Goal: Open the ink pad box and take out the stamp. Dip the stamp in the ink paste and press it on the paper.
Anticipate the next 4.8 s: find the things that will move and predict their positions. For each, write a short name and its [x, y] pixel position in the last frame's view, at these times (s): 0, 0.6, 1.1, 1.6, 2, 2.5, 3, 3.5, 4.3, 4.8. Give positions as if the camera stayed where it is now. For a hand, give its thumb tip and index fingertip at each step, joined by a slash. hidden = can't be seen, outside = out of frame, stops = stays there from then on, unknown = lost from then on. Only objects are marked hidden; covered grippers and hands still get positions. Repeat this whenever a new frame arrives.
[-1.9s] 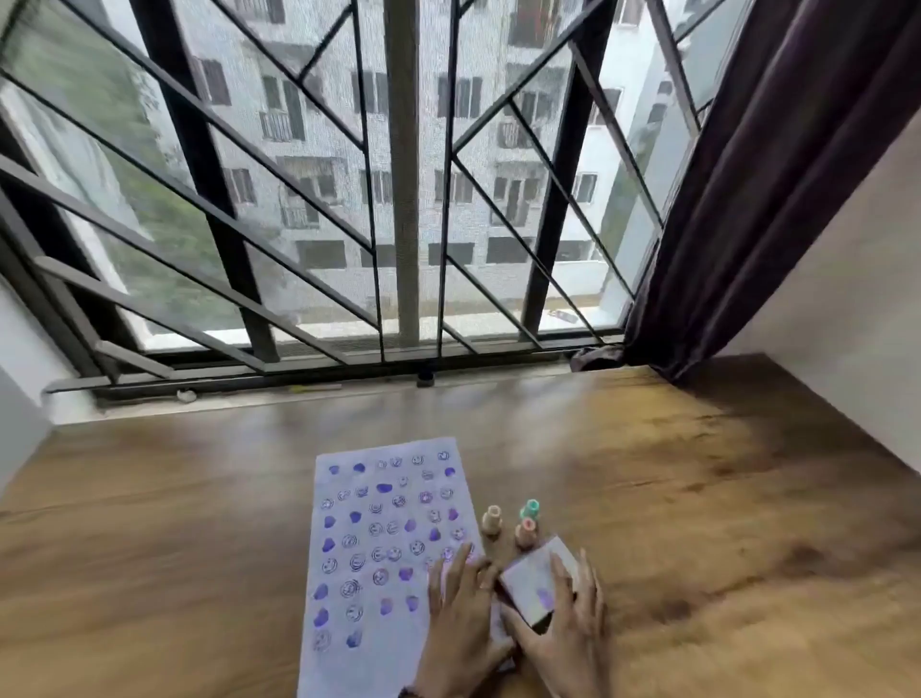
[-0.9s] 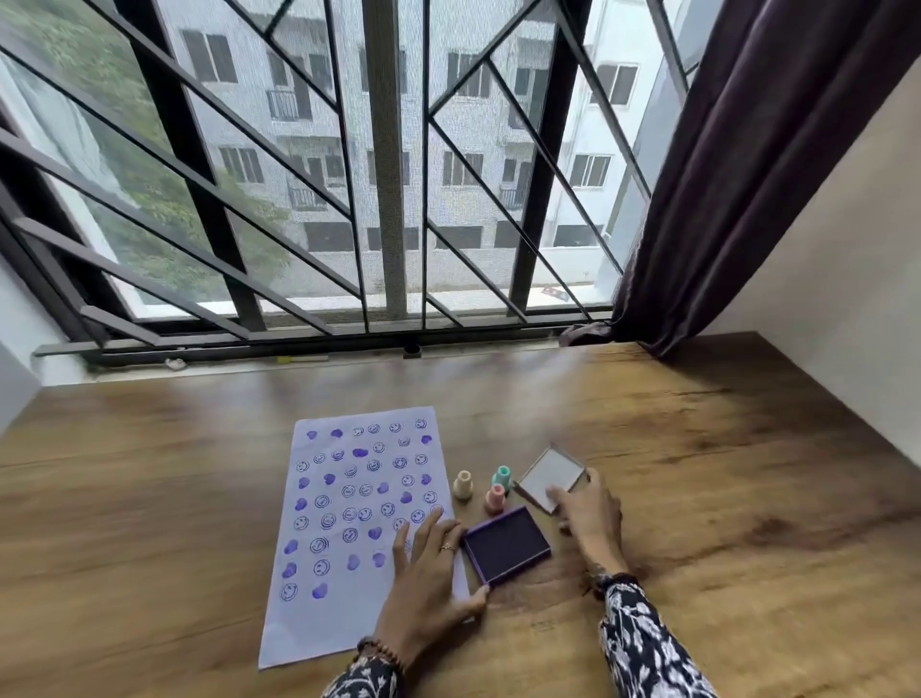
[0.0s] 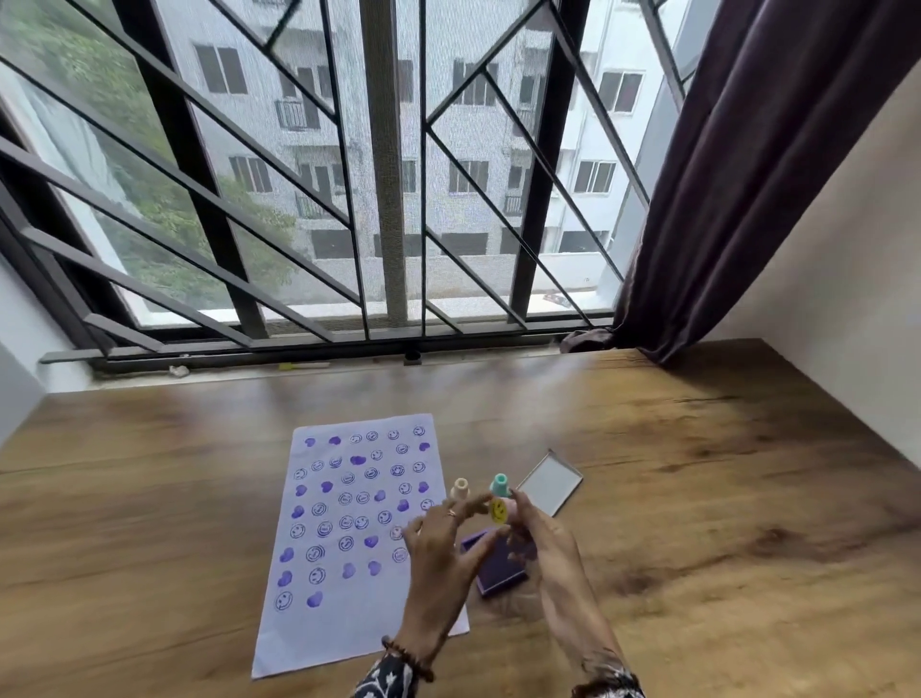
pink stamp: [511, 509] [536, 523] [547, 559] [528, 541] [530, 484] [511, 521] [514, 527] [512, 528] [370, 597] [336, 598]
pink stamp cap with yellow smiley: [498, 509] [494, 514] [461, 518] stops
left hand: [507, 526]/[496, 490] [507, 525]/[500, 506] [464, 517]/[456, 493] [493, 599]/[471, 529] [490, 595]/[469, 530] [489, 591]/[469, 531] [488, 590]/[468, 534] [486, 590]/[468, 534] [344, 597]/[332, 519] [320, 631]/[307, 539]
right hand: [513, 494]/[492, 499] [530, 500]/[531, 521] [549, 532]/[549, 543] [521, 536]/[521, 532] [523, 477]/[522, 481] [508, 509]/[514, 522] [514, 510]/[516, 519] [512, 517]/[518, 527] [363, 586]/[373, 577] [328, 622]/[334, 605]

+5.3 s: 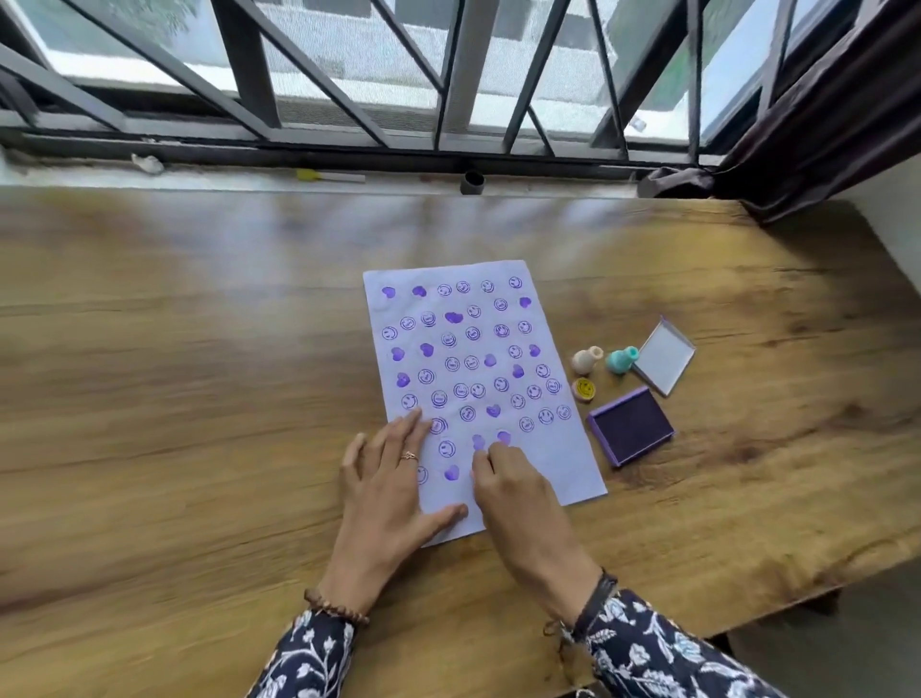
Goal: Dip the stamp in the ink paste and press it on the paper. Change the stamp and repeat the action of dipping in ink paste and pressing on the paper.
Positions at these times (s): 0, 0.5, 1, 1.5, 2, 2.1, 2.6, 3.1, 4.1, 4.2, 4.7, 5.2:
pink stamp: [479, 465] [507, 448] [628, 403] [636, 393] [667, 390] [664, 389] [614, 377] stops
cream stamp: [586, 360] [586, 360] [586, 360] [586, 360] [586, 360] [586, 360] [586, 360] [620, 375] [660, 409] [663, 413] [645, 412] [646, 413]
pink stamp cap with yellow smiley: [583, 389] [583, 389] [583, 389] [596, 383] [649, 388] [651, 387] hidden hidden hidden hidden hidden hidden
left hand: [464, 512]/[428, 423] [468, 503]/[431, 408] [558, 414]/[558, 389] [608, 380]/[605, 372] [662, 390]/[660, 382] [670, 391]/[662, 380] [587, 382]/[573, 344] [623, 380]/[631, 356] [588, 401]/[598, 349] [600, 406]/[597, 358] [623, 468]/[595, 402] [621, 466]/[596, 404]
right hand: [507, 551]/[497, 512] [505, 449]/[504, 450] [649, 405]/[640, 405] [666, 394]/[657, 386] [700, 390]/[677, 373] [694, 387]/[676, 373] [637, 367]/[630, 359] [641, 374]/[642, 335] [680, 404]/[671, 396] [677, 408]/[678, 406] [657, 395]/[652, 400] [647, 405]/[654, 406]

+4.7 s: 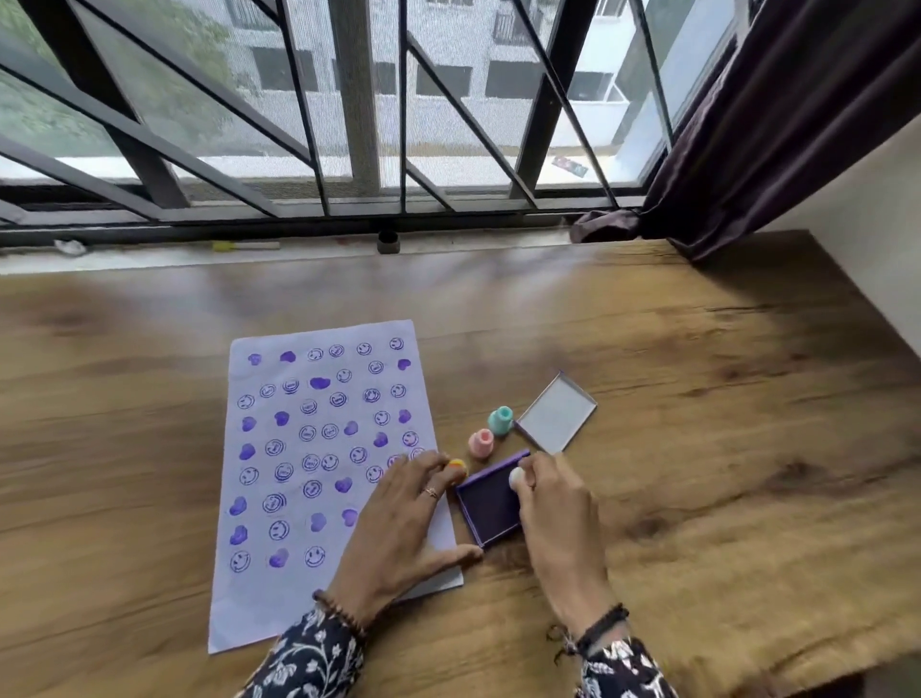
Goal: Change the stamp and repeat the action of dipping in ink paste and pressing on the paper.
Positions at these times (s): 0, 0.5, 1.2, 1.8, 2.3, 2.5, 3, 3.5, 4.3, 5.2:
cream stamp: [518, 479] [517, 479] [428, 498] [335, 557] [337, 554] [335, 556] [440, 499] [511, 478] [507, 477] [488, 467]
left hand: [484, 547]/[463, 469] [481, 545]/[467, 471] [389, 568]/[376, 474] [272, 599]/[261, 501] [268, 601]/[265, 507] [267, 604]/[264, 506] [294, 558]/[280, 492] [462, 466]/[477, 454] [451, 474]/[464, 466] [476, 490]/[480, 469]
right hand: [520, 462]/[519, 467] [512, 473]/[516, 475] [418, 490]/[420, 485] [327, 543]/[338, 541] [336, 552]/[338, 549] [330, 552]/[336, 544] [458, 503]/[435, 505] [524, 485]/[518, 483] [514, 477]/[512, 469] [481, 467]/[486, 447]

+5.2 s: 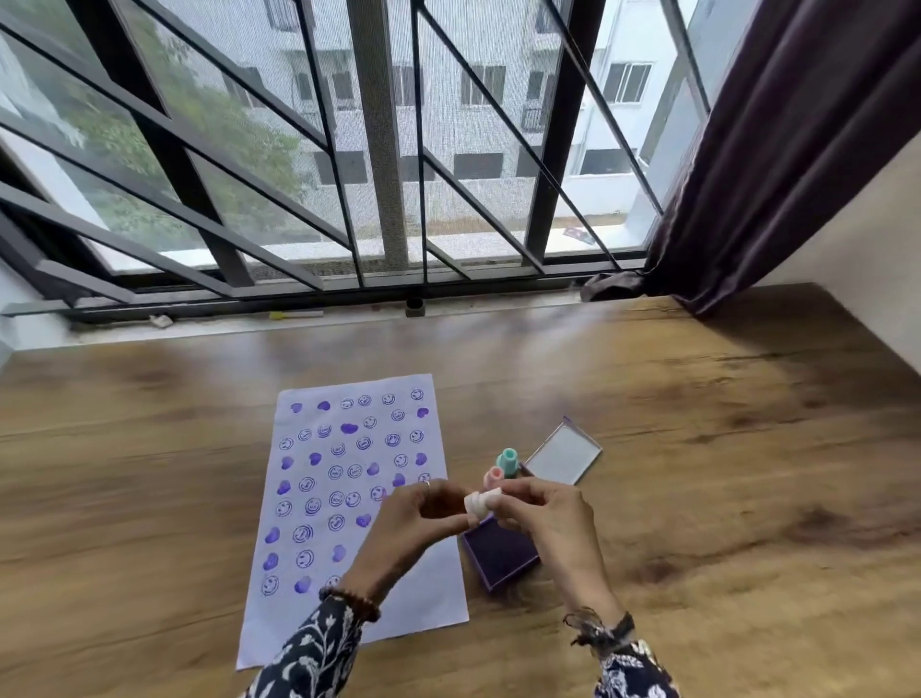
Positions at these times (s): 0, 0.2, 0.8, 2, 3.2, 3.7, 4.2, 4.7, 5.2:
cream stamp: [489, 501] [469, 493] [455, 478] stops
teal stamp: [508, 461] [508, 461] [518, 467] [543, 514] [525, 511] [467, 546] [392, 569] [389, 564] [386, 564]
teal stamp cap with yellow smiley: hidden hidden [506, 467] [453, 534] [453, 544] stops
left hand: [478, 521]/[481, 501] [464, 512]/[461, 485] [489, 471]/[479, 450] [500, 576]/[472, 513] [500, 585]/[471, 522] [391, 607]/[381, 521] [333, 621]/[331, 535] [326, 616]/[331, 538] [332, 628]/[331, 540]
right hand: [482, 499]/[488, 482] [488, 474]/[480, 476] [523, 470]/[513, 453] [536, 513]/[536, 503] [527, 502]/[521, 499] [448, 552]/[454, 540] [367, 577]/[373, 567] [370, 547]/[379, 536] [367, 547]/[374, 536]

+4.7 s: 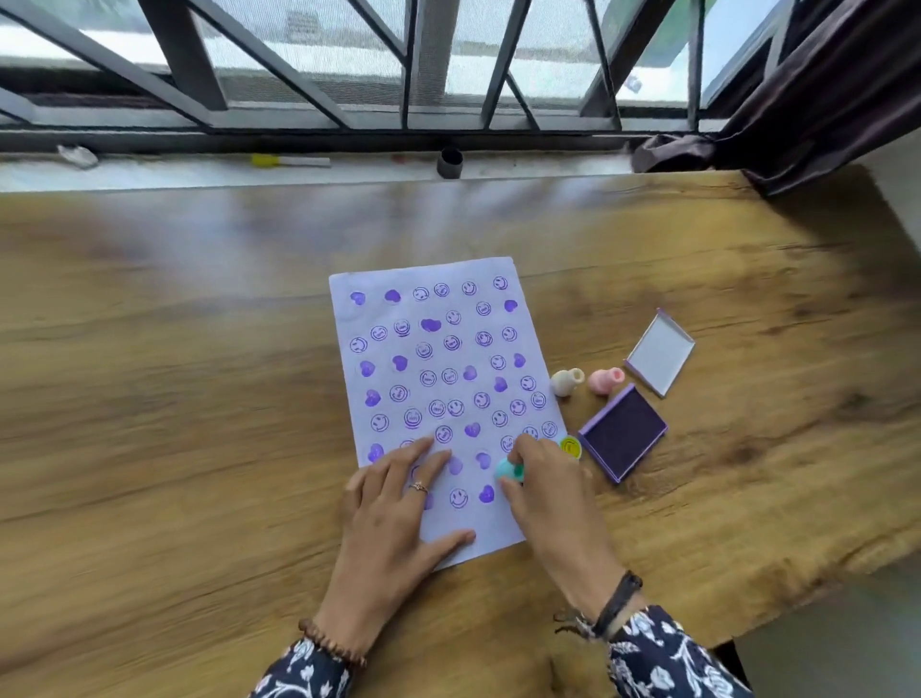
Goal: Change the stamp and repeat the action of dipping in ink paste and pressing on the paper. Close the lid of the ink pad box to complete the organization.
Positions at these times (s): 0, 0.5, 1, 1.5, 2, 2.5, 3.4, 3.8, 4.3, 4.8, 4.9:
white ink pad lid: [661, 353] [661, 353] [661, 353] [661, 353] [661, 353] [661, 353] [647, 360] [685, 374] [635, 436] [621, 443] [620, 444]
teal stamp: [508, 471] [506, 471] [615, 443] [635, 440] [643, 440] [624, 426] [582, 412] stops
teal stamp cap with yellow smiley: [570, 448] [570, 448] [570, 448] [565, 446] [621, 441] [616, 430] hidden hidden hidden hidden hidden
left hand: [474, 532]/[447, 452] [472, 539]/[448, 454] [502, 504]/[483, 432] [586, 448]/[586, 431] [639, 461]/[632, 441] [623, 450]/[623, 427] [583, 425]/[553, 395] [625, 492]/[577, 425] [609, 481]/[573, 423] stops
right hand: [500, 460]/[506, 448] [498, 460]/[502, 448] [625, 451]/[622, 442] [654, 449]/[652, 441] [660, 458]/[672, 437] [646, 431]/[655, 434] [698, 353]/[695, 321] [722, 372]/[722, 348] [611, 492]/[617, 454] [608, 463]/[646, 402] [608, 467]/[644, 405]

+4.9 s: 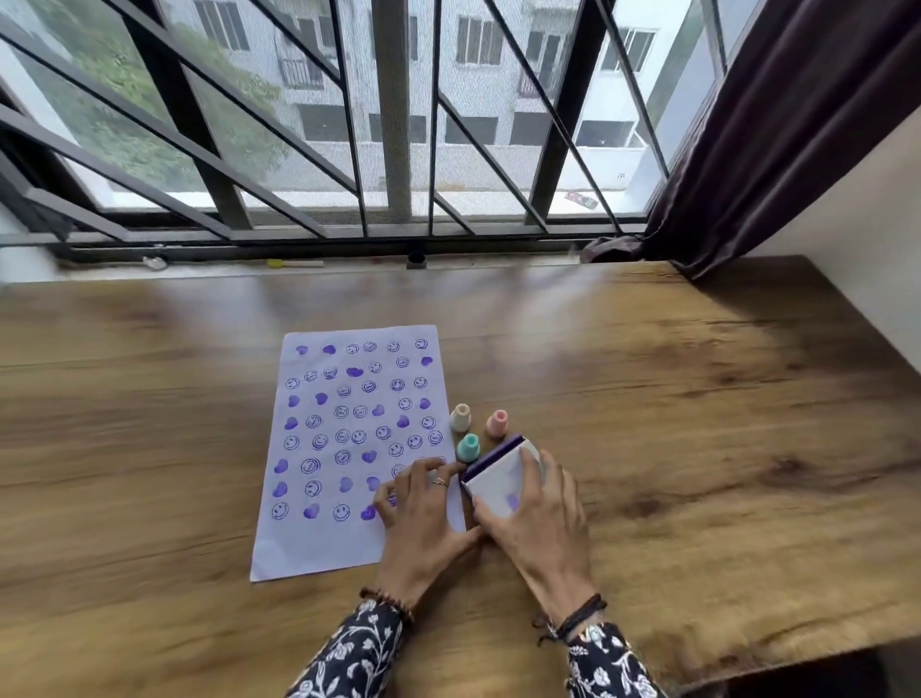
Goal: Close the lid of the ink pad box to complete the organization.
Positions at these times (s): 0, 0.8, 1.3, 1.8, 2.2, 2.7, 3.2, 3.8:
white ink pad lid: [502, 479] [515, 475] [508, 478] [504, 476] [506, 476] [508, 475] [500, 470] [527, 478]
purple ink pad base: [498, 476] [498, 476] [498, 476] [498, 476] [498, 476] [498, 476] [500, 470] [528, 481]
left hand: [486, 517]/[460, 460] [488, 516]/[465, 460] [484, 513]/[468, 461] [487, 518]/[469, 467] [486, 513]/[468, 462] [489, 514]/[469, 461] [488, 514]/[468, 461] [494, 496]/[485, 483]
right hand: [476, 493]/[524, 444] [487, 502]/[545, 427] [481, 511]/[542, 424] [474, 496]/[527, 417] [488, 512]/[531, 435] [490, 512]/[529, 420] [478, 504]/[522, 418] [556, 488]/[596, 440]

